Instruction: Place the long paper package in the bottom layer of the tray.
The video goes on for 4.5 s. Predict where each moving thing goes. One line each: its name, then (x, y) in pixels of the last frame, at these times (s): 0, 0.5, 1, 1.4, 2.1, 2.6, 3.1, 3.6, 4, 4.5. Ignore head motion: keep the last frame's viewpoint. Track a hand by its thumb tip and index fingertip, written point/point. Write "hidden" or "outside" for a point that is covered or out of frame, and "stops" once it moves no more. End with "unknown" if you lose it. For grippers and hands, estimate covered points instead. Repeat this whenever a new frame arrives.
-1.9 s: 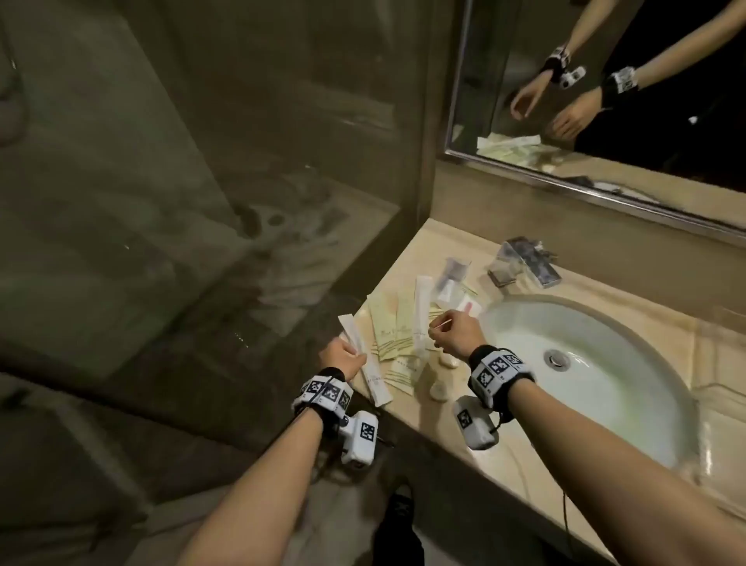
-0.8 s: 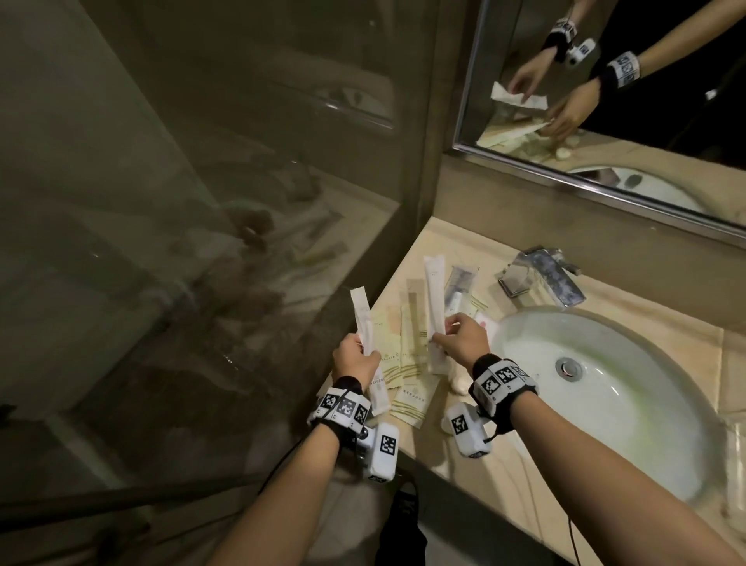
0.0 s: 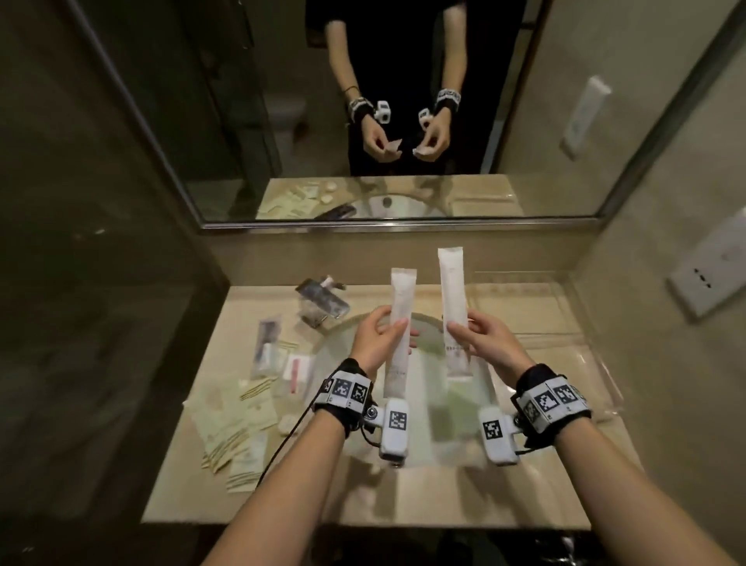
long white paper package: (400, 331) (486, 340) (471, 356) (479, 358) (546, 357) (547, 384) (553, 392) (556, 394) (556, 395) (544, 391)
long white paper package: (455, 313) (547, 337) (545, 387) (559, 397) (551, 397) (551, 397) hidden hidden hidden hidden
left hand: (405, 321)/(403, 314) (481, 320)/(487, 327) (462, 336)/(461, 342) (472, 341)/(469, 347) (517, 387)/(493, 371) (501, 386)/(490, 359) (521, 380)/(530, 374) (520, 384)/(532, 384) (512, 384)/(524, 384) (507, 360)/(505, 351)
right hand: (451, 326)/(447, 317) (557, 346)/(548, 338) (560, 384)/(540, 377) (558, 395)/(546, 386) (575, 368)/(566, 362) (590, 384)/(569, 377) (583, 385)/(568, 382) (592, 395)/(578, 387) (603, 397)/(589, 394) (552, 346)/(551, 338)

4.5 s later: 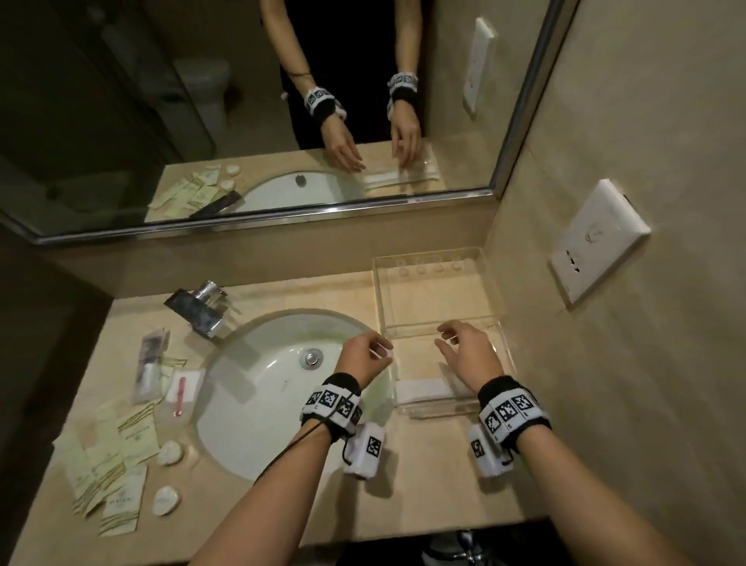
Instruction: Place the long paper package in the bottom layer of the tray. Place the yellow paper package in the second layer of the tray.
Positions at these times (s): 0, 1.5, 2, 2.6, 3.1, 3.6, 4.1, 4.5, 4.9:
long yellow paper package: (75, 473) (60, 469) (70, 461) (127, 336) (319, 326) (347, 338) (348, 340) (361, 334) (392, 321)
long yellow paper package: (108, 447) (84, 447) (80, 444) (147, 335) (412, 320) (437, 345) (431, 341) (432, 340) (456, 332)
left hand: (389, 361)/(390, 351) (82, 483)/(48, 492) (73, 482)/(62, 481) (125, 356)/(121, 349) (329, 339)/(316, 327) (353, 351)/(348, 336) (353, 352)/(349, 339) (364, 339)/(361, 334) (398, 327)/(395, 327)
right hand: (439, 340)/(440, 330) (85, 474)/(108, 446) (90, 460)/(103, 453) (175, 342)/(173, 336) (429, 323)/(449, 315) (460, 344)/(481, 338) (450, 342)/(470, 340) (450, 337)/(474, 334) (414, 339)/(414, 335)

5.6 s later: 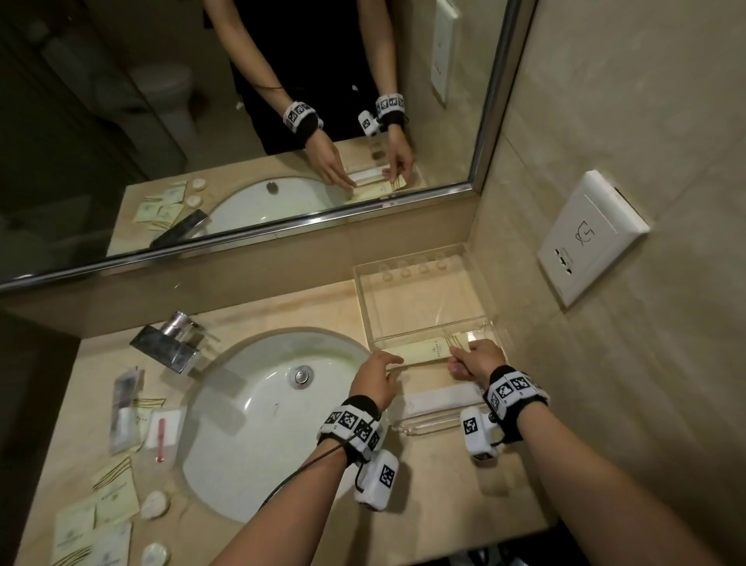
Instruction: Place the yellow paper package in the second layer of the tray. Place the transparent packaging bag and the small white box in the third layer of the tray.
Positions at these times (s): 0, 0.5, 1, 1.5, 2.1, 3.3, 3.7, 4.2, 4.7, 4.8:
transparent bag with razor: (125, 411) (125, 411) (125, 411) (125, 411) (125, 411) (125, 411) (123, 400) (94, 404) (78, 367) (111, 348)
small white box with red stripe: (163, 434) (163, 434) (163, 434) (163, 434) (163, 434) (161, 429) (160, 431) (153, 421) (140, 362) (168, 343)
left hand: (396, 368)/(401, 362) (388, 381)/(399, 363) (387, 380)/(396, 364) (374, 365)/(382, 361) (220, 441)/(225, 439) (107, 450)/(89, 440) (122, 430)/(100, 413) (81, 428)/(83, 426) (66, 385)/(67, 373) (91, 364)/(97, 353)
right hand: (452, 350)/(466, 348) (445, 345)/(468, 349) (447, 345)/(458, 340) (450, 341)/(462, 337) (293, 361)/(295, 357) (139, 446)/(184, 420) (160, 441)/(168, 434) (155, 422)/(161, 419) (147, 362)/(140, 364) (174, 343)/(164, 342)

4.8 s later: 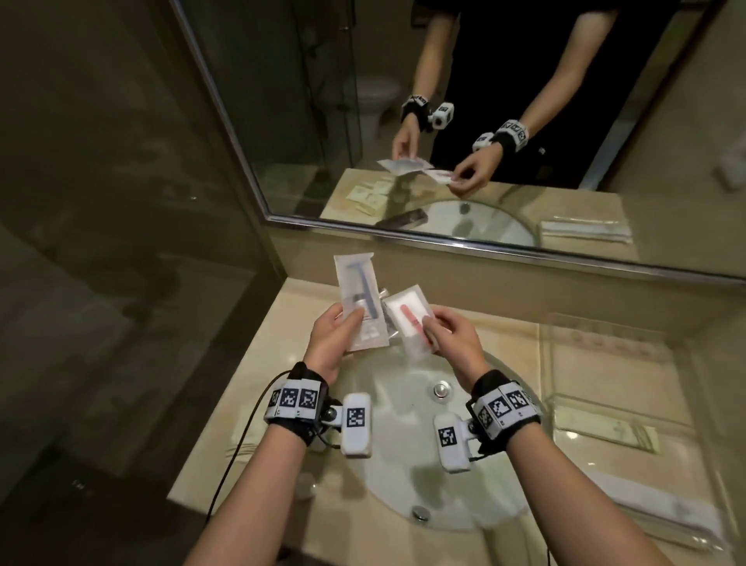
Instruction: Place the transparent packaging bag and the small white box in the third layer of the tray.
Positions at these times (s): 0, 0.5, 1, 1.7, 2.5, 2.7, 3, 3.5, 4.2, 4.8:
transparent bag with razor: (361, 301) (539, 356) (609, 414) (622, 451) (626, 461) (620, 457) (615, 456) (612, 455) (618, 461) (623, 464)
small white box with red stripe: (411, 317) (627, 386) (699, 457) (717, 480) (712, 464) (683, 461) (673, 473) (667, 472) (680, 481) (682, 481)
left hand: (364, 310)/(365, 302) (558, 362)/(544, 353) (634, 416)/(620, 408) (628, 454)/(621, 445) (616, 462)/(610, 453) (618, 466)/(605, 449) (621, 466)/(602, 446) (618, 467)/(599, 443) (632, 452)/(594, 446) (612, 454)/(611, 447)
right hand: (423, 320)/(417, 316) (638, 386)/(631, 382) (714, 453)/(703, 449) (730, 473)/(723, 475) (729, 464)/(726, 457) (710, 464)/(692, 448) (698, 472)/(679, 446) (664, 472)/(667, 447) (692, 490)/(677, 455) (721, 498)/(682, 457)

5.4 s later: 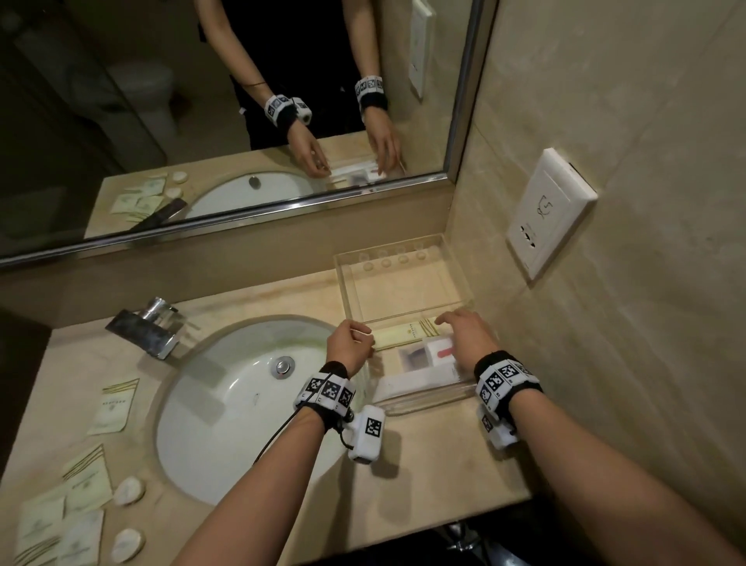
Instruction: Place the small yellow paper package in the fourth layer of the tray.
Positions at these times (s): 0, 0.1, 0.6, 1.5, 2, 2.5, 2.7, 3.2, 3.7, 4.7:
small yellow paper sachet: (87, 480) (87, 480) (87, 480) (89, 477) (81, 426) (344, 334) (388, 342) (386, 354) (388, 354) hidden
small yellow paper sachet: (79, 539) (79, 539) (79, 539) (75, 540) (63, 493) (271, 378) (312, 372) (322, 376) (334, 367) (395, 354)
left hand: (366, 338)/(368, 334) (348, 337)/(350, 332) (153, 432)/(155, 428) (83, 548)/(33, 553) (58, 493)/(41, 489) (271, 383)/(261, 373) (313, 377)/(302, 367) (325, 380)/(314, 370) (331, 363)/(323, 356) (380, 359)/(382, 337)
right hand: (463, 348)/(438, 323) (438, 332)/(420, 318) (205, 387)/(200, 383) (94, 494)/(84, 450) (75, 433)/(81, 418) (341, 338)/(350, 320) (394, 336)/(396, 326) (397, 350)/(394, 345) (393, 350)/(388, 342) (402, 351)/(409, 335)

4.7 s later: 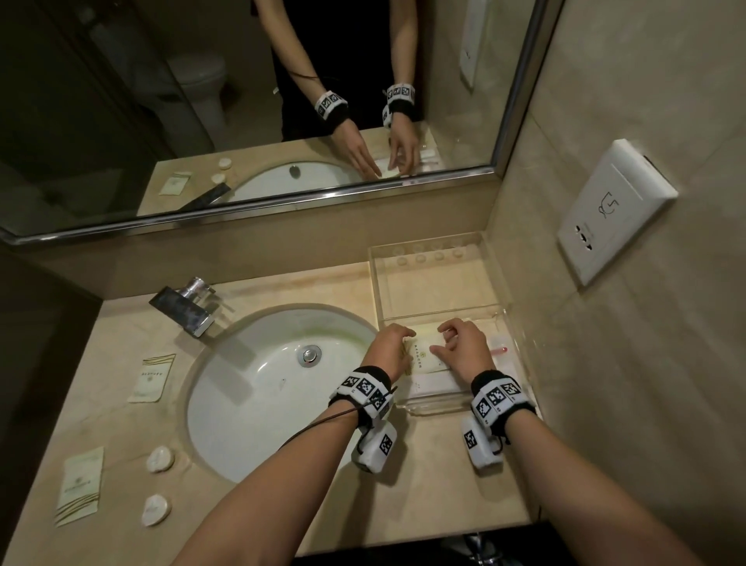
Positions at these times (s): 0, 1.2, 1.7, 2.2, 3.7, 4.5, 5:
small yellow paper sachet: (79, 485) (79, 485) (79, 485) (79, 485) (79, 458) (287, 317) (356, 333)
small yellow paper sachet: (152, 378) (152, 378) (152, 378) (152, 378) (118, 382) (380, 276) (421, 336)
left hand: (409, 356)/(412, 334) (407, 368)/(428, 353) (373, 344)/(383, 341) (199, 411)/(211, 404) (62, 459)/(53, 461) (283, 318)/(277, 315) (354, 329)/(347, 323)
right hand: (432, 350)/(440, 334) (441, 362)/(440, 342) (425, 331)/(421, 322) (229, 370)/(225, 371) (110, 385)/(125, 370) (379, 290)/(392, 272) (429, 335)/(443, 328)

